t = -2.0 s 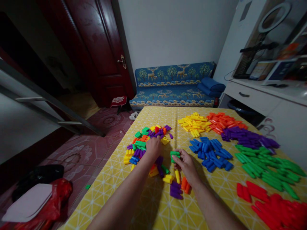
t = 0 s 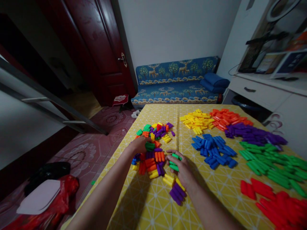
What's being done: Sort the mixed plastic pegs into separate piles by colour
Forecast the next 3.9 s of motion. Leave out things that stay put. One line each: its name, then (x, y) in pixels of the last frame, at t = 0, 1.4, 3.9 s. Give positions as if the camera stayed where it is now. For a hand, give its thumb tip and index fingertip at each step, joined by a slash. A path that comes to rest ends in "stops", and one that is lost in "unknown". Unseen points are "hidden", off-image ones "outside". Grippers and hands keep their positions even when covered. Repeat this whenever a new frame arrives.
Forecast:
bunch of green pegs: (175, 163) (170, 157) (258, 155)
left hand: (145, 150)/(153, 144) (170, 154)/(165, 148) (131, 159)/(132, 145)
right hand: (168, 156)/(168, 153) (171, 157)/(171, 151) (247, 147)/(253, 136)

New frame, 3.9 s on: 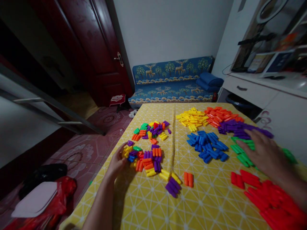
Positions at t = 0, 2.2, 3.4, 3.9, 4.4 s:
bunch of yellow pegs: (127, 151) (191, 148) (189, 114) stops
left hand: (128, 156)/(129, 143) (181, 162)/(177, 143) (175, 163)/(173, 147) (151, 147)/(150, 139) (149, 128)/(148, 123)
right hand: (237, 141)/(242, 131) (195, 140)/(185, 139) (181, 115)/(186, 113) (169, 153)/(166, 146) (169, 152)/(166, 150)

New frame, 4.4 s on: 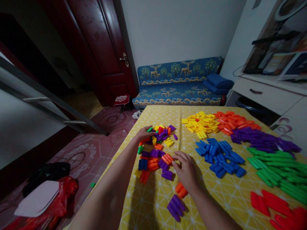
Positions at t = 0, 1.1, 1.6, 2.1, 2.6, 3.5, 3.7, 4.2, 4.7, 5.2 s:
bunch of green pegs: (150, 130) (160, 142) (162, 144) (165, 144) (164, 145) (159, 150) (161, 157) (178, 161) (184, 159) (211, 166)
left hand: (154, 133)/(152, 127) (156, 148)/(164, 137) (165, 150)/(166, 139) (166, 149)/(164, 144) (164, 145)/(165, 145) (159, 145)/(159, 150) (160, 147)/(161, 152) (182, 160)/(180, 163) (179, 163)/(181, 145) (184, 173)/(181, 147)
right hand: (175, 161)/(172, 158) (175, 161)/(172, 158) (175, 161)/(172, 158) (174, 159)/(173, 144) (175, 157)/(172, 153) (182, 157)/(171, 149) (182, 156)/(173, 152) (182, 149)/(183, 144) (179, 160)/(171, 154) (201, 147)/(199, 147)

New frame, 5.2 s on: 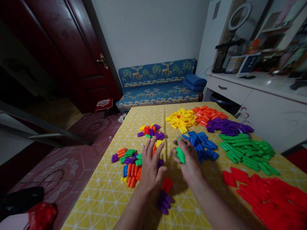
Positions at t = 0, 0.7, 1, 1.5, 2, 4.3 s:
bunch of green pegs: (180, 155) (239, 138) (238, 139) (238, 139) (238, 139) hidden
bunch of purple pegs: (154, 170) (154, 170) (154, 170) (150, 172) (156, 164) (222, 115)
left hand: (166, 167)/(163, 144) (149, 151)/(150, 141) (130, 148)/(129, 145) (151, 182)/(151, 166) (152, 172)/(157, 159) (176, 177)/(174, 155)
right hand: (179, 141)/(179, 140) (217, 145)/(215, 137) (202, 147)/(202, 140) (157, 179)/(152, 162) (161, 161)/(157, 157) (215, 117)/(219, 115)

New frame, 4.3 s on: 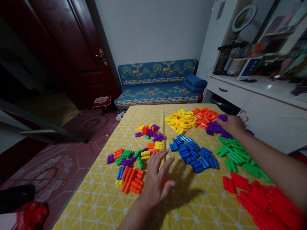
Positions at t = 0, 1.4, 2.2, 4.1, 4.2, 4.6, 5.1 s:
bunch of green pegs: (126, 155) (138, 161) (135, 164) hidden (289, 186) (279, 179) hidden
left hand: (175, 184)/(174, 159) (134, 161)/(138, 148) (131, 170)/(138, 158) (164, 169)/(168, 169) (164, 169)/(168, 170) (165, 168)/(167, 169) (143, 155)/(145, 154)
right hand: (216, 120)/(219, 118) (150, 168)/(141, 151) (145, 166)/(136, 157) unknown

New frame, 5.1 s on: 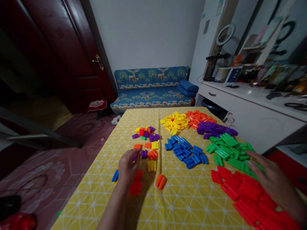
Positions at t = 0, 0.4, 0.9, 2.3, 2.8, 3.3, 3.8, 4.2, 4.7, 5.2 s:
bunch of purple pegs: (154, 137) (154, 137) (149, 131) (199, 129) (197, 133) (197, 133) hidden hidden hidden hidden
single purple peg: hidden hidden hidden (156, 142) (159, 143) (162, 144) (202, 132) hidden hidden hidden
left hand: (140, 153)/(142, 152) (139, 154)/(141, 152) (139, 154)/(142, 153) (140, 154)/(142, 153) (140, 155)/(142, 154) (140, 155)/(142, 154) (140, 155)/(142, 154) (140, 155)/(142, 154) (138, 153)/(141, 152) (134, 137)/(136, 131)
right hand: (247, 162)/(241, 154) (166, 146)/(158, 142) (147, 139)/(143, 131) (194, 134)/(192, 132) (156, 149)/(148, 144) (164, 145)/(162, 146) (203, 132)/(201, 133) (204, 138)/(204, 142) (160, 160)/(154, 158) (157, 161)/(151, 161)

